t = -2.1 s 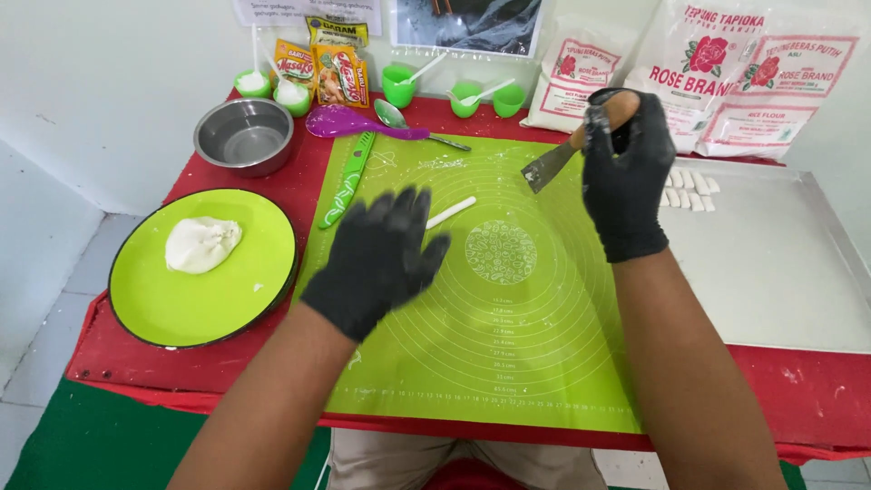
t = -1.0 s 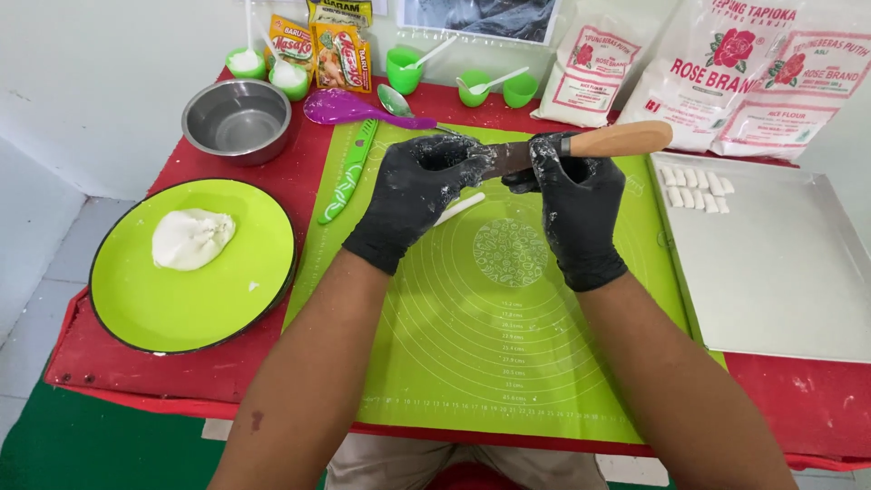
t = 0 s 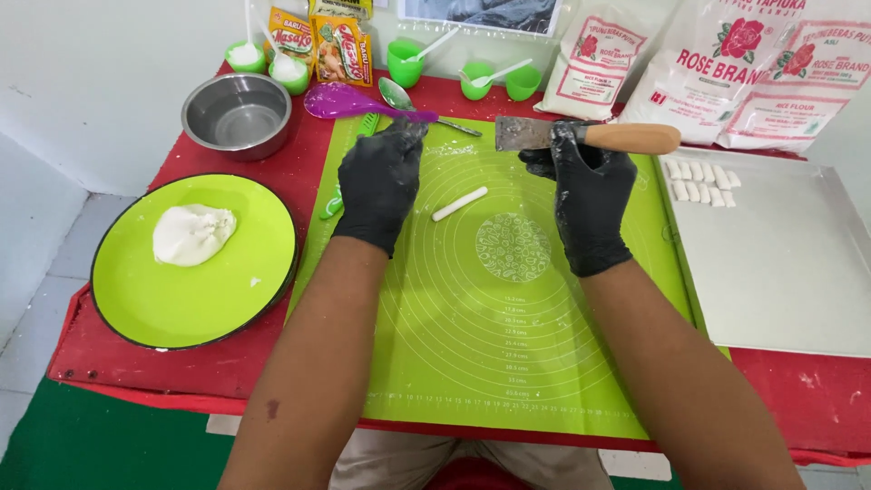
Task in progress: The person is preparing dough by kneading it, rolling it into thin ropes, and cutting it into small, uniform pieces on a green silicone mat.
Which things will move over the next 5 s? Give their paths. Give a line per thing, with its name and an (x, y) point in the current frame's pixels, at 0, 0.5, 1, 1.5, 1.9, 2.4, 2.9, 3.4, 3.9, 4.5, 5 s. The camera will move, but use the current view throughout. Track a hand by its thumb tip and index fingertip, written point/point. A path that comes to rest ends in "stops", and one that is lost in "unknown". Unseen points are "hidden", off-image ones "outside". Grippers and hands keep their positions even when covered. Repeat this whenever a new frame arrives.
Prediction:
metal scraper with wooden handle: (585, 135) (504, 157) (490, 157) (483, 162) (472, 161) (470, 161) (480, 154) (521, 183) (516, 173) (527, 143) (517, 146)
left hand: (418, 142)/(424, 122) (427, 131)/(421, 111) (423, 121)/(421, 115) (424, 120)/(420, 115) (419, 123)/(419, 119) (419, 122)/(421, 118) (419, 122)/(420, 118) (452, 148)/(447, 141) (456, 169)/(454, 149) (465, 168)/(458, 152) (465, 171)/(457, 154)
right hand: (542, 128)/(557, 121) (489, 159)/(495, 165) (478, 164)/(481, 166) (471, 167)/(476, 172) (470, 167)/(481, 189) (466, 165)/(479, 186) (470, 160)/(480, 171) (500, 197)/(498, 187) (502, 186)/(507, 175) (515, 150)/(523, 152) (506, 154)/(513, 161)

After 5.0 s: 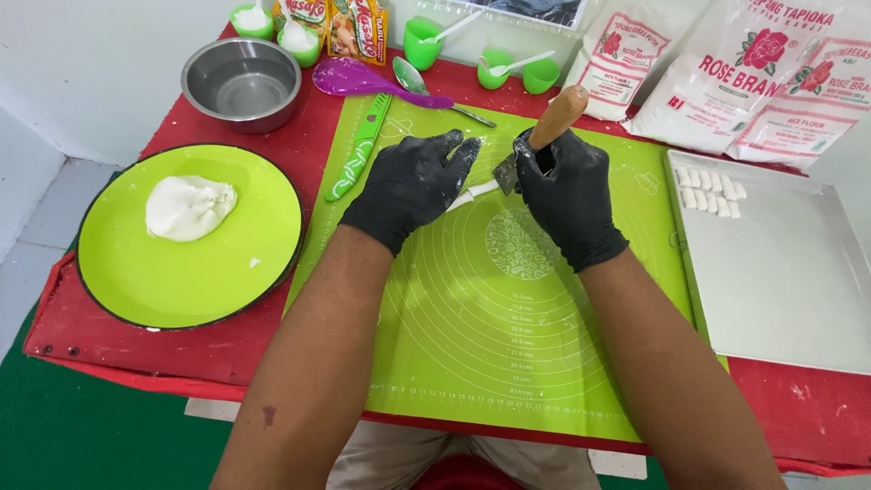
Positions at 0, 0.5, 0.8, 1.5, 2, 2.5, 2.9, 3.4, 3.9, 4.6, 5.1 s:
metal scraper with wooden handle: (538, 140) (533, 141) (518, 139) (593, 128) (485, 164) (482, 165) (479, 166) (463, 161) (540, 166) (557, 147) (553, 150)
tiny white dough scrap: hidden hidden hidden (507, 185) hidden hidden hidden hidden hidden (509, 213) (490, 213)
tiny white dough scrap: hidden hidden hidden hidden (444, 210) (444, 210) (444, 210) (443, 211) (464, 239) stops
left hand: (482, 162)/(474, 143) (479, 166)/(471, 144) (478, 168)/(471, 144) (470, 166)/(468, 140) (450, 165)/(460, 137) (453, 161)/(456, 135) (456, 156)/(454, 135) (450, 145)/(451, 129) (453, 147)/(454, 129) (457, 154)/(453, 148) (469, 170)/(459, 197)
right hand: (526, 147)/(532, 155) (522, 147)/(528, 153) (508, 145)/(518, 151) (578, 134)/(583, 134) (478, 170)/(485, 177) (472, 169)/(480, 180) (468, 172)/(477, 180) (452, 170)/(463, 185) (518, 189)/(510, 163) (541, 161)/(543, 158) (533, 162)/(532, 167)

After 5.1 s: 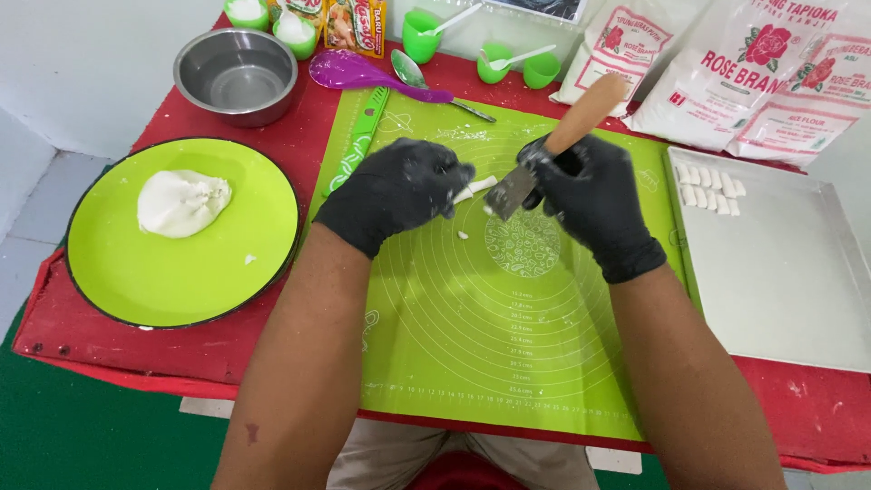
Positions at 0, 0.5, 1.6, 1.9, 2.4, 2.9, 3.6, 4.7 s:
metal scraper with wooden handle: (553, 146) (583, 138) (519, 71) (520, 74) (518, 72) (510, 60) (510, 59) (514, 30)
tiny white dough scrap: (463, 235) (463, 235) (463, 235) (463, 235) hidden hidden (380, 217) hidden
left hand: (468, 166)/(458, 194) (492, 193)/(498, 179) (502, 123)/(495, 100) (502, 124)/(498, 105) (502, 127)/(495, 102) (496, 118)/(490, 97) (482, 123)/(487, 94) (469, 114)/(460, 82)
right hand: (533, 158)/(532, 163) (559, 147)/(555, 149) (491, 211)/(488, 193) (468, 228)/(462, 212) (454, 234)/(453, 226) (467, 249)/(463, 239) (391, 227)/(373, 202) (319, 79)/(307, 63)

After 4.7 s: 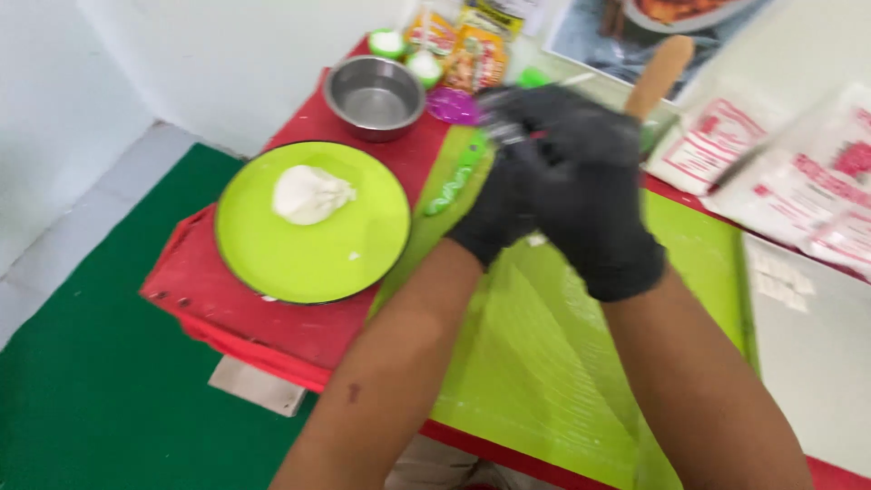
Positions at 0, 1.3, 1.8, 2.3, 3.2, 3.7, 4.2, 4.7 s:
metal scraper with wooden handle: (640, 106) (652, 221) (617, 222) (609, 220) (615, 228) (618, 226) stops
left hand: (578, 169)/(576, 139) (572, 198)/(560, 197) (567, 199)/(554, 193) (563, 203)/(553, 190) (557, 209)/(552, 186) (554, 213)/(553, 185) (550, 215)/(552, 184) (547, 218)/(554, 183)
right hand: (497, 122)/(491, 108) (631, 220)/(636, 222) (603, 223)/(608, 226) (597, 221)/(602, 225) (599, 232)/(602, 219) (597, 231)/(604, 220) (597, 229)/(607, 221) (603, 226)/(612, 220)

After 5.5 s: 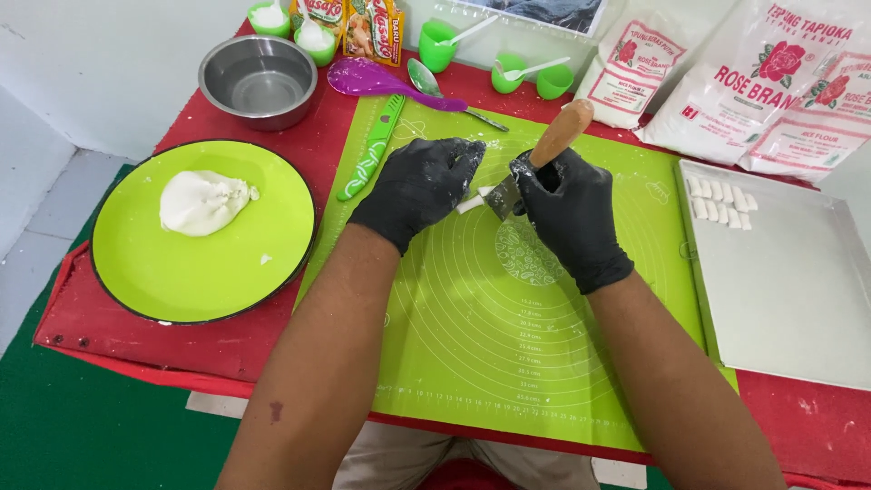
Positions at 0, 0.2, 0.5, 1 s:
metal scraper with wooden handle: (535, 161) (546, 159) (560, 172) (556, 179)
right hand: (527, 161)/(527, 168) (532, 165)/(536, 169) (541, 175)/(542, 180) (529, 177)/(533, 184)

